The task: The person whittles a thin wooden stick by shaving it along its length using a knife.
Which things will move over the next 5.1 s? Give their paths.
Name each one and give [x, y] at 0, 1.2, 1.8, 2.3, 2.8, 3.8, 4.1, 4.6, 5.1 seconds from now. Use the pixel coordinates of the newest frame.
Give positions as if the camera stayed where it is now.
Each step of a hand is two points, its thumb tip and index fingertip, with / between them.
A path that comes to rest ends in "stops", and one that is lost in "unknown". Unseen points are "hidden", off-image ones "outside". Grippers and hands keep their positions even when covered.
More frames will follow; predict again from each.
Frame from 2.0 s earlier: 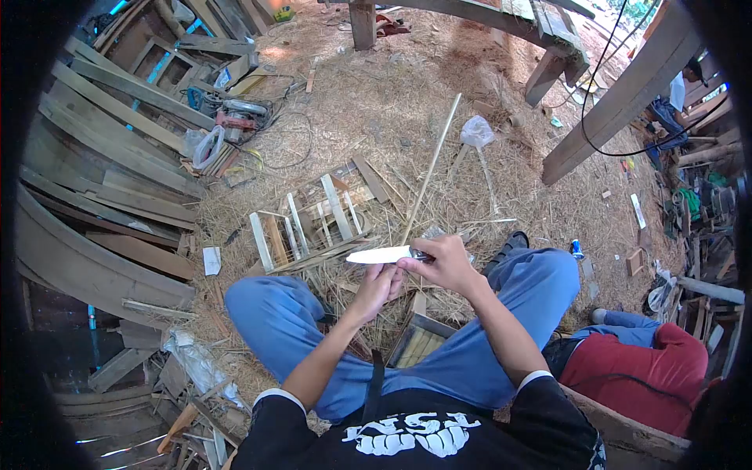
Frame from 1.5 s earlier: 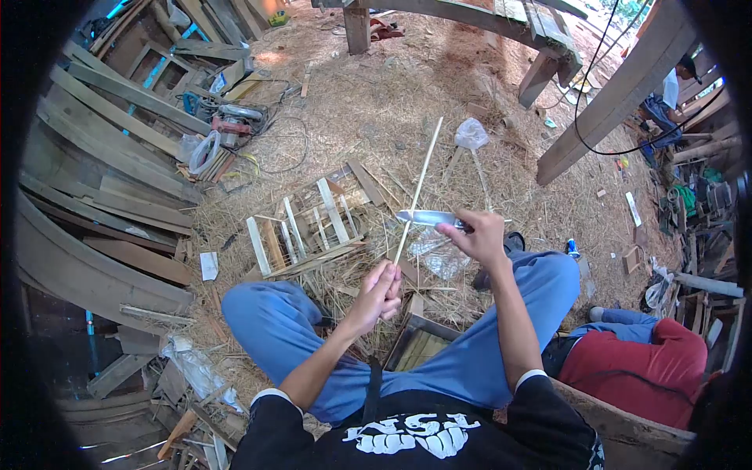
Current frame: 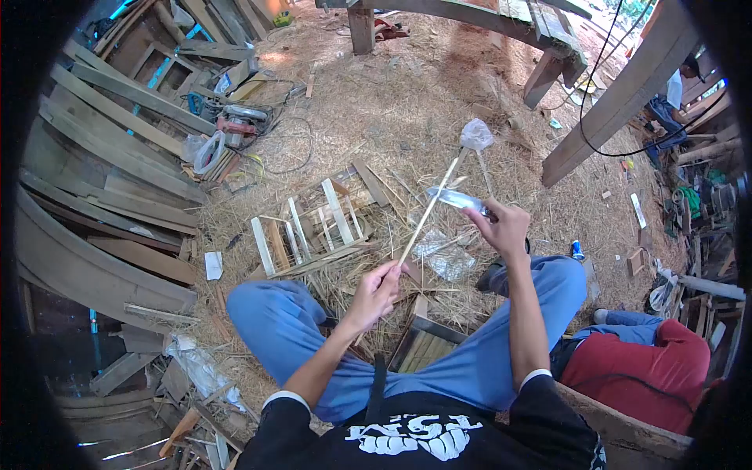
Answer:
knife with steel blade and dark handle: [465, 202] [423, 239] [411, 249] [406, 256] [450, 212] [446, 210] [501, 172] [421, 243] [403, 263]
thin wooden stick: [409, 247] [408, 266] [403, 270] [397, 268] [406, 271] [404, 269] [396, 268] [396, 259] [407, 256]
left hand: [398, 269]/[409, 272] [410, 272]/[415, 279] [405, 272]/[408, 285] [399, 268]/[403, 284] [407, 270]/[408, 285] [408, 268]/[410, 278] [399, 261]/[403, 276] [397, 257]/[402, 261] [402, 270]/[408, 249]
right hand: [463, 212]/[480, 215] [431, 250]/[453, 244] [419, 257]/[439, 251] [418, 255]/[439, 248] [449, 225]/[469, 222] [443, 229]/[462, 228] [495, 188]/[508, 199] [426, 254]/[449, 251] [409, 274]/[426, 263]

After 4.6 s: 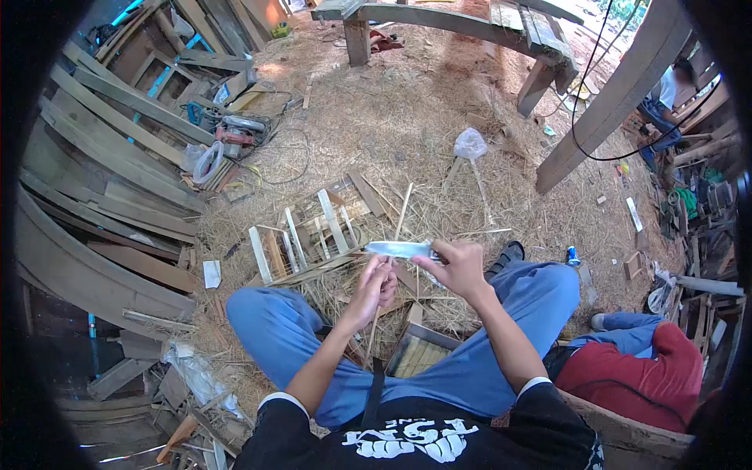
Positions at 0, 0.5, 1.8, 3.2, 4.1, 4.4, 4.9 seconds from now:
knife with steel blade and dark handle: [411, 250] [395, 270] [470, 196] [386, 265] [436, 211] [436, 210] [425, 219]
thin wooden stick: [388, 266] [398, 263] [408, 292] [392, 252] [394, 267] stops
left hand: [389, 264]/[394, 268] [393, 276]/[400, 256] [406, 294]/[416, 277] [387, 268]/[388, 247] [392, 274]/[397, 260] [388, 273]/[396, 262] [394, 262]/[402, 256]
right hand: [416, 261]/[439, 258] [400, 281]/[417, 269] [472, 207]/[478, 215] [402, 272]/[400, 262] [444, 227]/[448, 218] [450, 226]/[455, 220] [442, 233]/[445, 224]

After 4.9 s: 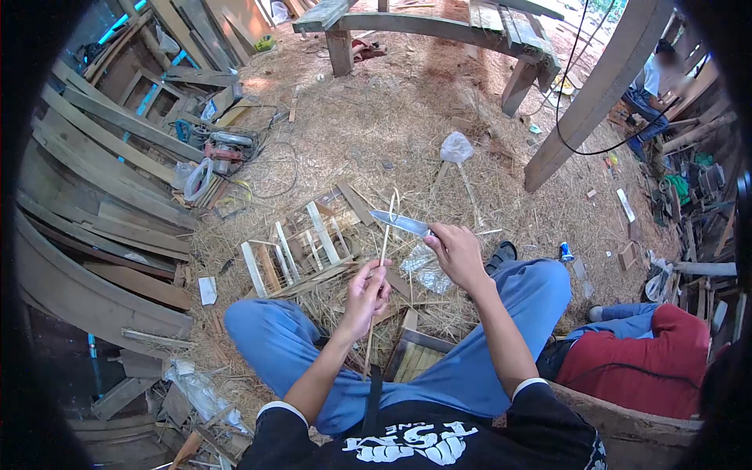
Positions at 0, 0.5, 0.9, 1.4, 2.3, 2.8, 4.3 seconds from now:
knife with steel blade and dark handle: [411, 226] [400, 238] [379, 266] [380, 268] [379, 274] [382, 266] [384, 269]
left hand: [383, 270]/[390, 264] [378, 268]/[387, 264] [376, 268]/[385, 268] [379, 270]/[383, 259] stops
right hand: [428, 239]/[431, 229] [417, 250]/[421, 242] [396, 273]/[396, 263] [397, 275]/[396, 266] [398, 279]/[396, 267] [400, 272]/[399, 259] [401, 277]/[403, 266]

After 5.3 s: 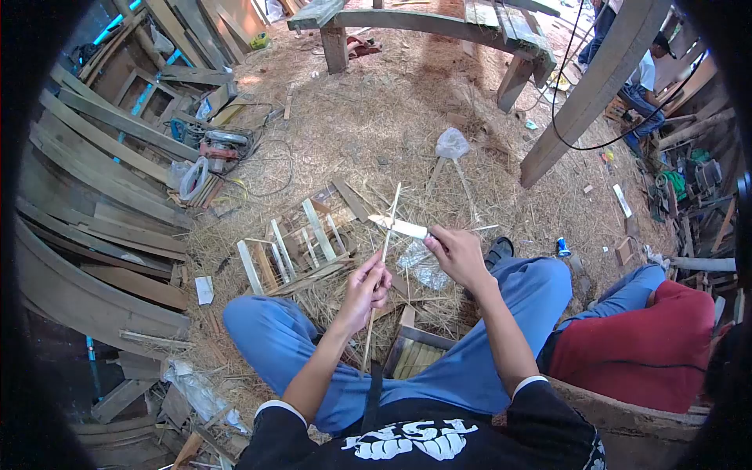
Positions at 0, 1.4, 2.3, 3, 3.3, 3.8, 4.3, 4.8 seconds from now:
knife with steel blade and dark handle: [410, 230] [404, 246] [392, 249] [406, 241] [420, 239] [400, 247] [414, 243] [434, 216]
thin wooden stick: [381, 270] [387, 285] [378, 285] [375, 299] [373, 302] [370, 304] [370, 305] [392, 280]
left hand: [381, 266]/[384, 248] [397, 269]/[401, 254] [387, 263]/[397, 256] [395, 266]/[408, 261] [395, 265]/[408, 263] [394, 270]/[404, 261] [396, 270]/[407, 265] [392, 282]/[402, 279]
right hand: [425, 243]/[432, 239] [414, 258]/[423, 243] [403, 260]/[411, 248] [417, 251]/[430, 240] [422, 242]/[430, 246] [409, 260]/[419, 248] [422, 252]/[433, 242] [444, 225]/[446, 228]

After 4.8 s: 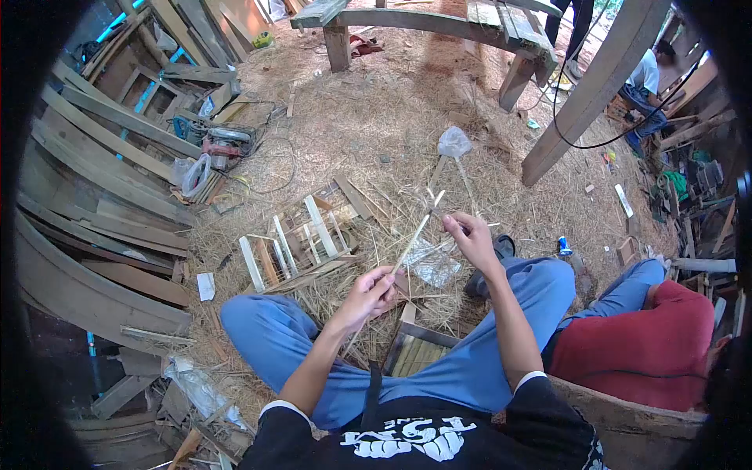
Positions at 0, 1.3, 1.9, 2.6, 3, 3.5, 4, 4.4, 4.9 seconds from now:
knife with steel blade and dark handle: [435, 211] [420, 224] [406, 241] [415, 226] [413, 228] [404, 236] [392, 249] [381, 252] [380, 256]
thin wooden stick: [392, 275] [379, 263] [389, 281] [374, 285] [373, 284] [369, 283] [371, 283] [374, 277] [374, 277]
left hand: [392, 276]/[402, 274] [374, 261]/[388, 259] [398, 265]/[405, 252] [381, 267]/[394, 256] [382, 265]/[392, 253] [376, 263]/[385, 249] stops
right hand: [445, 220]/[447, 224] [428, 235]/[438, 232] [417, 250]/[431, 240] [423, 235]/[431, 237] [429, 234]/[424, 253] [422, 241]/[412, 256] [408, 261]/[415, 250] [398, 263]/[403, 251] [395, 266]/[399, 255]

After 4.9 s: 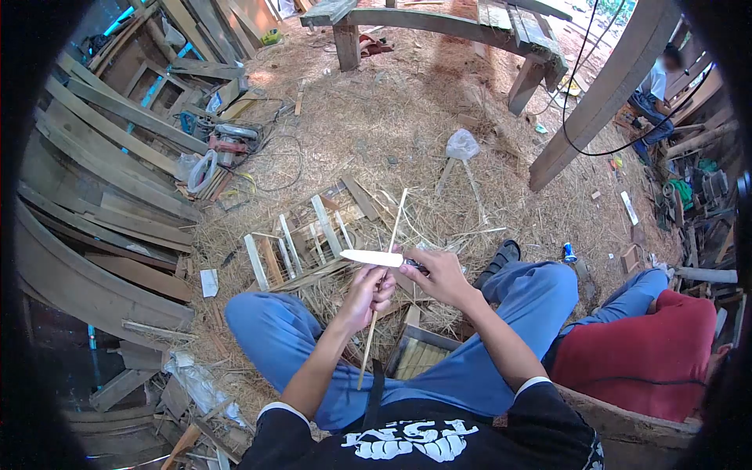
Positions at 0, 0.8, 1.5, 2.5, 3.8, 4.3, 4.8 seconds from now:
knife with steel blade and dark handle: [388, 260] [423, 224] [396, 260] [387, 257] [399, 245] [398, 254] [422, 254]
thin wooden stick: [382, 281] [383, 287] [378, 290] [377, 287] [374, 308] [372, 319] [356, 325]
left hand: [386, 264]/[395, 251] [392, 268]/[405, 261] [382, 270]/[392, 262] [381, 267]/[391, 267] [385, 263]/[396, 262] [387, 271]/[393, 281] [380, 272]/[384, 280]
right hand: [403, 271]/[407, 259] [433, 236]/[441, 234] [410, 268]/[416, 258] [400, 266]/[408, 261] [409, 258]/[414, 255] [410, 265]/[419, 251] [426, 265]/[436, 253]

